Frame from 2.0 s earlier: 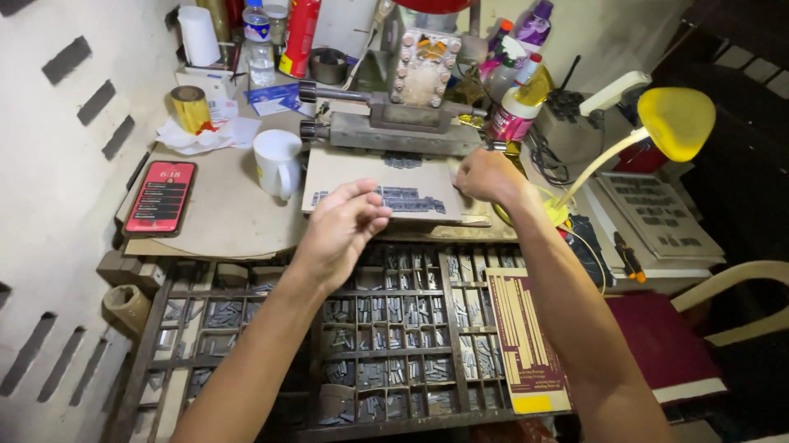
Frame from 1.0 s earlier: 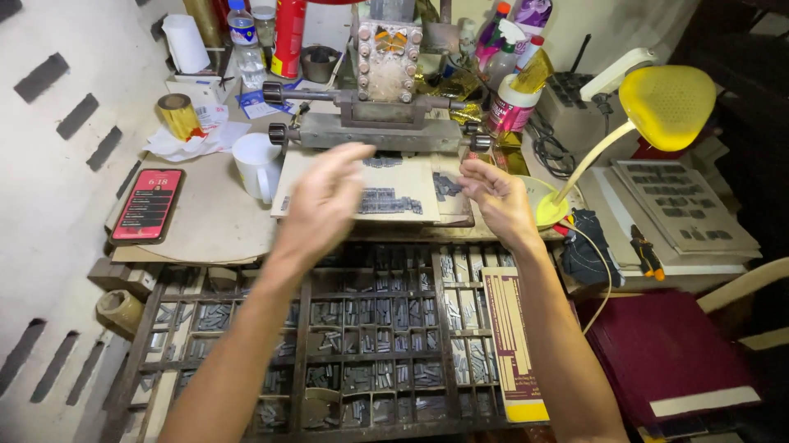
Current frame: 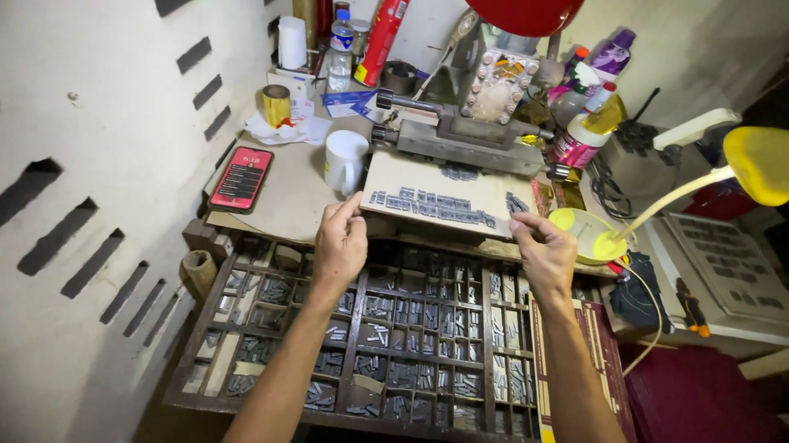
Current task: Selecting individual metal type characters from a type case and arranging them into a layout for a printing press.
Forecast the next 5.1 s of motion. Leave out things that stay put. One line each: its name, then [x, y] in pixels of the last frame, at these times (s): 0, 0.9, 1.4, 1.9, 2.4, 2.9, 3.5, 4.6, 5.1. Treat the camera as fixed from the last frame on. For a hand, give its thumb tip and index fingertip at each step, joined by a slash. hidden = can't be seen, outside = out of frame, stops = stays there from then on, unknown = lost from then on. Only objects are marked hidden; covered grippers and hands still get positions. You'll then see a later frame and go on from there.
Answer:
small bunch of metal type (first): [488, 221] [488, 221] [488, 221] [477, 219] [479, 225] [489, 227] [443, 386] [427, 420] [415, 424]
left hand: [357, 222]/[361, 195] [366, 230]/[372, 195] [374, 235]/[376, 196] [379, 240]/[373, 195] [364, 274]/[350, 231] [439, 283]/[451, 262] [440, 396]/[449, 388] [428, 421]/[437, 405] [415, 425]/[426, 406]
right hand: [512, 224]/[513, 213] [494, 228]/[489, 218] [488, 226]/[479, 206] [478, 228]/[473, 214] [476, 235]/[477, 223] [487, 241]/[495, 207] [436, 402]/[440, 371] [430, 429]/[433, 412] [424, 427]/[423, 417]

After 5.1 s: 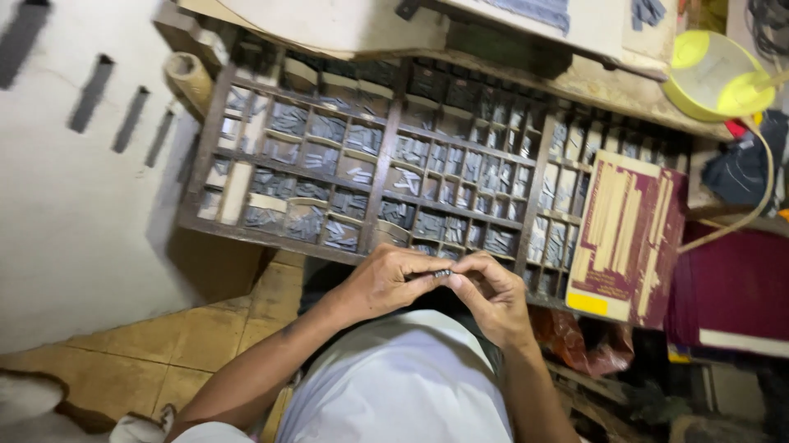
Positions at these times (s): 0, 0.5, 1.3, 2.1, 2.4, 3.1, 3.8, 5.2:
small bunch of metal type (first): [441, 273] [372, 278] [405, 247] [426, 253] [379, 257] [337, 248] [385, 243] hidden
left hand: [445, 278]/[461, 262] [384, 284]/[392, 279] [410, 251]/[420, 241] [423, 253]/[441, 236] [385, 264]/[395, 252] [344, 252]/[355, 238] [386, 246]/[398, 228] [326, 259]/[335, 240]
right hand: [452, 278]/[453, 269] [329, 178]/[330, 180] [475, 222]/[477, 215] [431, 254]/[431, 246] [396, 208]/[393, 205] [261, 124]/[263, 117] [389, 249]/[383, 235] [283, 153]/[295, 140]

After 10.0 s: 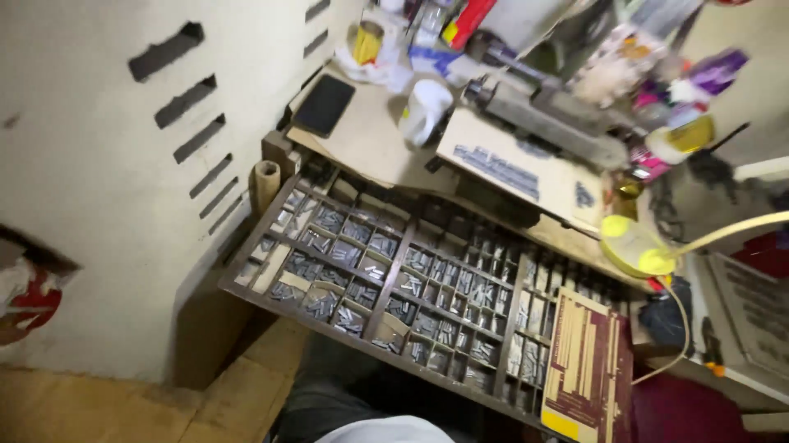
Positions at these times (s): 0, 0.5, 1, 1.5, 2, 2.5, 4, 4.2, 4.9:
small bunch of metal type (second): [530, 193] [530, 193] [530, 193] [530, 193] [530, 193] [520, 181] [533, 190] [533, 191] [546, 196]

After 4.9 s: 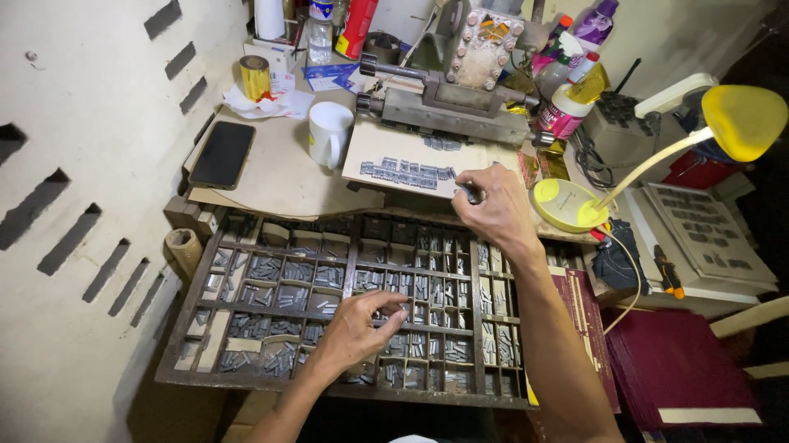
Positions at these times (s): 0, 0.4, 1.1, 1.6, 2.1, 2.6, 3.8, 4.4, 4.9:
small bunch of metal type (second): [469, 191] [464, 191] [464, 191] [464, 191] [465, 197] [413, 326] [407, 367] [360, 388] [340, 362]
left hand: [404, 316]/[405, 299] [396, 327]/[398, 309] [387, 334]/[389, 318] [406, 303]/[412, 288] [445, 228]/[450, 197] [401, 334]/[401, 333] [410, 368]/[418, 354] [368, 391]/[375, 390] [348, 367]/[353, 356]
right hand: [462, 193]/[458, 187] [460, 209]/[475, 175] [477, 198]/[481, 174] [454, 201]/[471, 172] [457, 209]/[474, 175] [413, 340]/[409, 317] [416, 370]/[417, 361] [440, 328]/[437, 324] [446, 319]/[447, 313]

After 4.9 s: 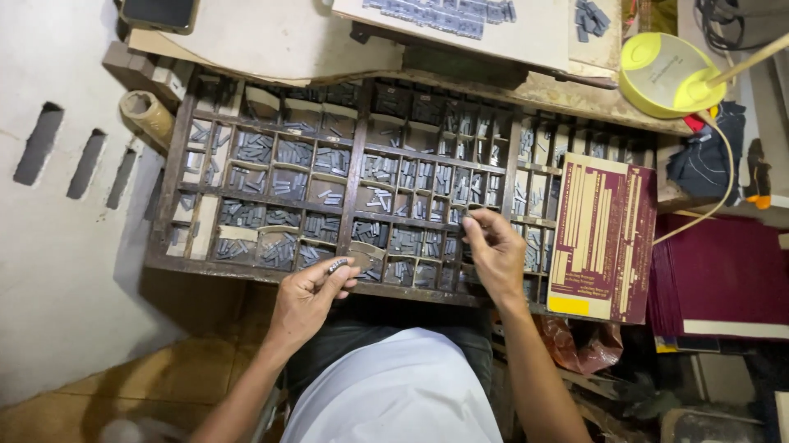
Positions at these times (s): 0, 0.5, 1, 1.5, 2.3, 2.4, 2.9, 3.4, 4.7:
small bunch of metal type (second): [338, 265] [341, 271] [351, 278] [412, 217] hidden hidden hidden hidden [417, 285]
left hand: [346, 271]/[353, 259] [350, 276]/[356, 262] [358, 279]/[365, 267] [214, 109]/[210, 85] outside outside outside [297, 181]/[301, 175] [415, 285]/[430, 264]
right hand: [465, 222]/[467, 215] [461, 239]/[482, 215] [445, 238]/[443, 233] [387, 210]/[384, 196] [221, 23]/outside [219, 22]/outside [222, 26]/outside [357, 150]/[344, 128] [426, 292]/[425, 277]

